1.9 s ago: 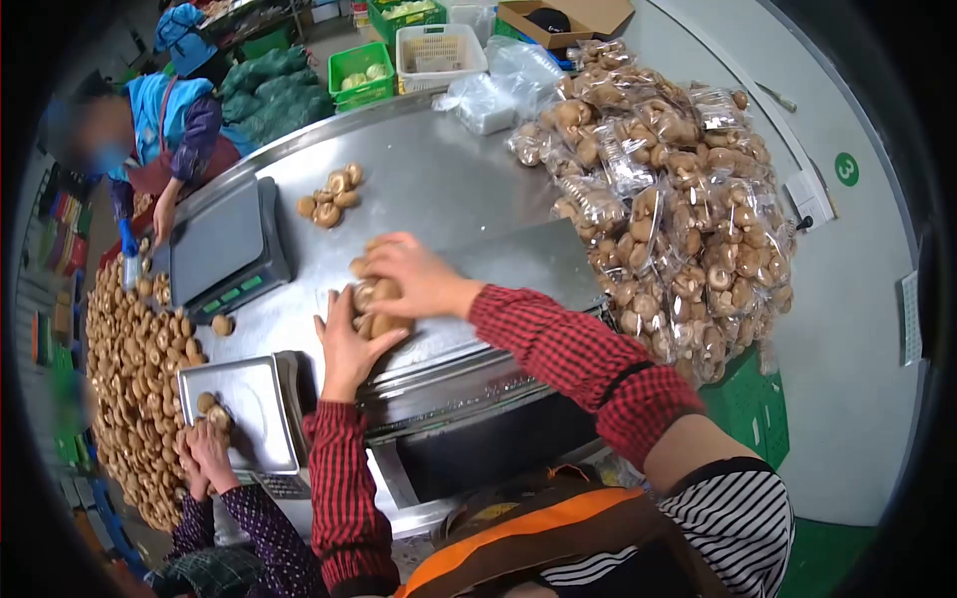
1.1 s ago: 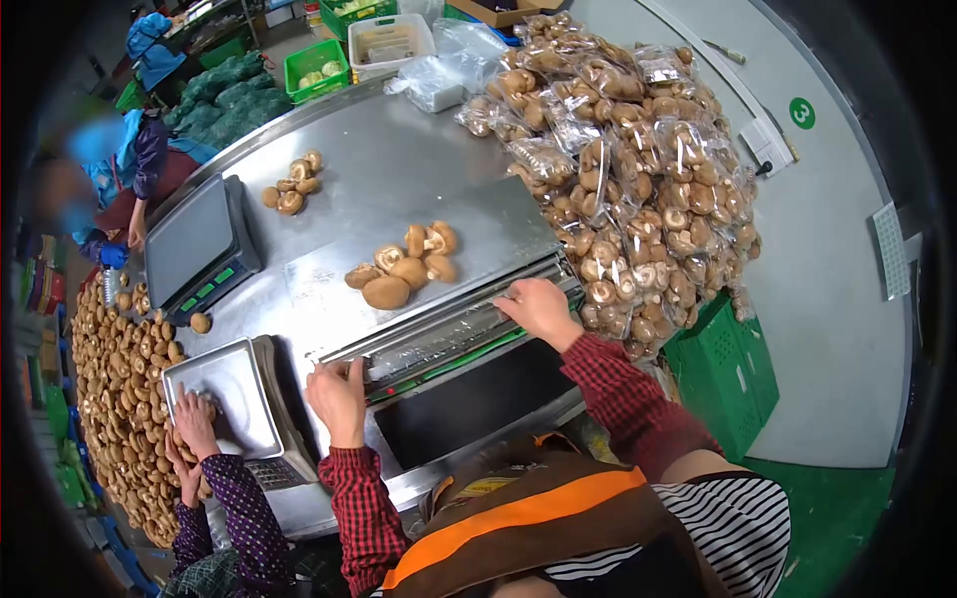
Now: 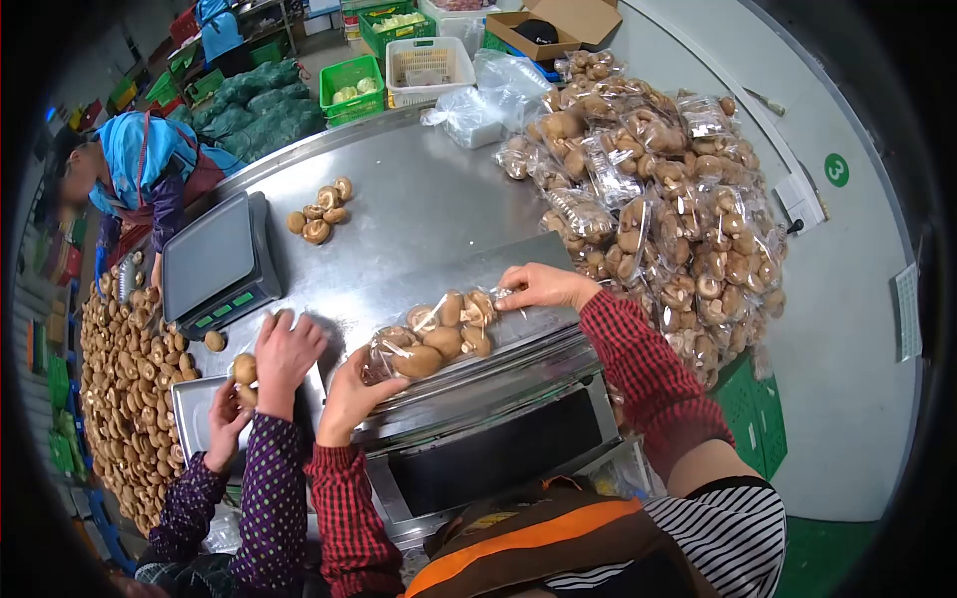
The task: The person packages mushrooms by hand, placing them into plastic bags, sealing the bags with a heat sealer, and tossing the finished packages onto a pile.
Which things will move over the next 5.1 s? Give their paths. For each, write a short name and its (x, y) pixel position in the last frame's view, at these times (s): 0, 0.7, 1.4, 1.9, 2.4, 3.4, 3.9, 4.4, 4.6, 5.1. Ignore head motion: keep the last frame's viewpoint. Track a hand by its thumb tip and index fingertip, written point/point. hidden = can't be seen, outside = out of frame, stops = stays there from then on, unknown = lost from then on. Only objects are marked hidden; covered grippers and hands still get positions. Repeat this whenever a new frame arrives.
tray of brown mushrooms: (432, 335) (482, 443) (538, 547) (523, 360) hidden hidden hidden hidden hidden hidden
tray of brown mushrooms: hidden (338, 326) (338, 326) (338, 326) (338, 326) (338, 326) (338, 326) (435, 338) (436, 339) (485, 441)
left hand: (405, 380)/(380, 348) (418, 453)/(422, 473) (509, 502)/(510, 504) (456, 421)/(511, 409) (334, 358)/(277, 338) (391, 416)/(376, 428) (337, 302)/(347, 304) (416, 381)/(370, 314) (381, 360)/(384, 357) (417, 438)/(419, 461)
right hand: (496, 302)/(506, 303) (568, 419)/(562, 433) (573, 520)/(582, 529) (582, 327)/(565, 318) (452, 168)/(449, 154) (528, 365)/(547, 364) (473, 227)/(463, 233) (473, 294)/(501, 307) (490, 310)/(500, 306) (554, 408)/(542, 419)

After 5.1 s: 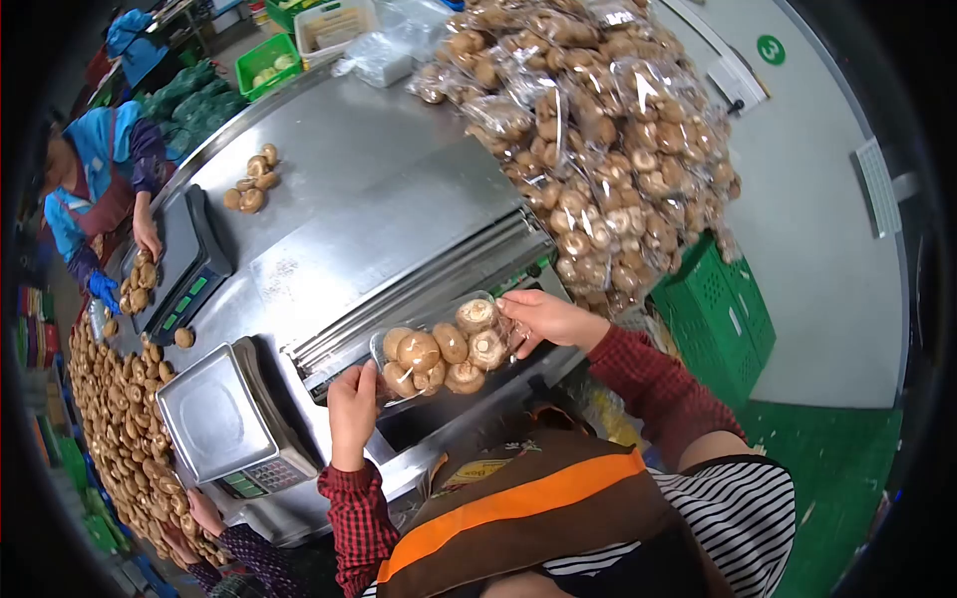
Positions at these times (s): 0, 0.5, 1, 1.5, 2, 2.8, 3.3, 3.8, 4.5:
tray of brown mushrooms: (440, 350) (498, 374) (524, 448) outside hidden hidden hidden hidden hidden
tray of brown mushrooms: (139, 281) (139, 281) (139, 281) (139, 281) (139, 281) (306, 260) (360, 234) (364, 230) (365, 247)
single brown mushroom: hidden hidden hidden (388, 248) (362, 258) (329, 246) hidden hidden hidden
left hand: (369, 358)/(378, 383) (449, 345)/(439, 359) (521, 412)/(569, 422) (349, 305)/(378, 292) (226, 300)/(216, 300) (322, 268)/(255, 252) (385, 254)/(354, 227) (352, 247)/(318, 222) (314, 350)/(302, 367)
right hand: (500, 299)/(493, 315) (555, 348)/(550, 351) (574, 379)/(536, 376) (574, 1)/(562, 15) (374, 280)/(350, 249) (268, 237)/(271, 217) (363, 213)/(371, 187) (364, 192)/(363, 182) (482, 253)/(503, 249)

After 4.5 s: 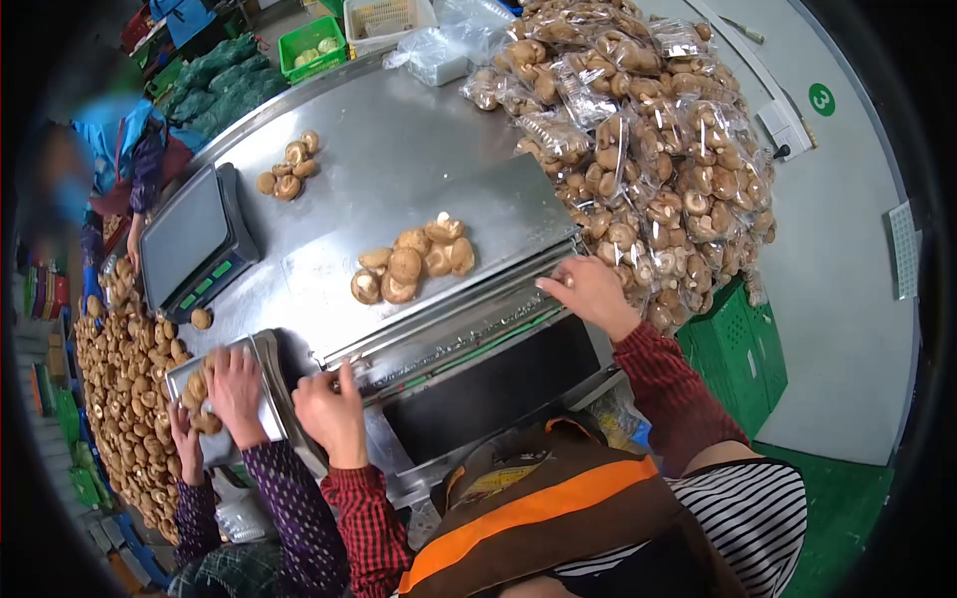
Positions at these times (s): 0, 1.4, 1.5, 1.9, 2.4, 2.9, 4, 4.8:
tray of brown mushrooms: (411, 259) (422, 290) (423, 291) (426, 295) (429, 296) (485, 395) (523, 481) hidden
left hand: (347, 360)/(332, 375) (357, 285)/(350, 270) (355, 295)/(348, 286) (350, 326)/(352, 320) (350, 314)/(355, 317) (412, 402)/(414, 417) (479, 456)/(522, 468) (219, 283)/(209, 277)
right hand: (533, 281)/(552, 278) (424, 228)/(442, 240) (426, 231)/(447, 242) (470, 240)/(467, 242) (483, 238)/(486, 235) (561, 358)/(562, 360) (576, 466)/(551, 437) (334, 187)/(349, 161)

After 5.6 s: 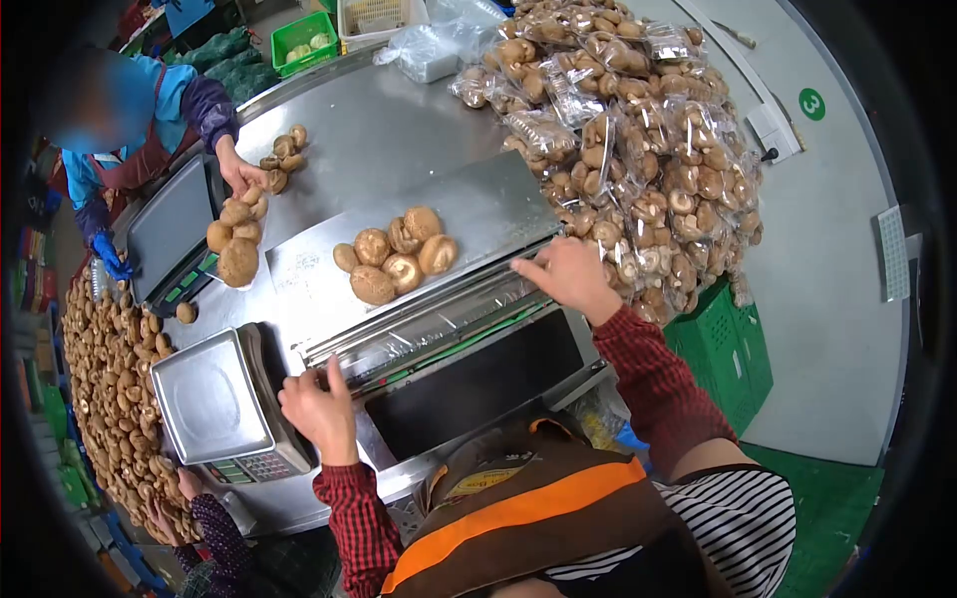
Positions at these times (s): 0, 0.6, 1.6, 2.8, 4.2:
tray of brown mushrooms: (395, 256) (395, 256) (395, 294) (483, 409) (543, 404)
left hand: (337, 356)/(320, 367) (316, 243)/(323, 226) (337, 331)/(331, 310) (416, 417)/(406, 414) (556, 401)/(568, 383)
right hand: (512, 263)/(535, 263) (461, 145)/(445, 157) (452, 238)/(450, 240) (554, 380)/(546, 394) (574, 370)/(555, 361)

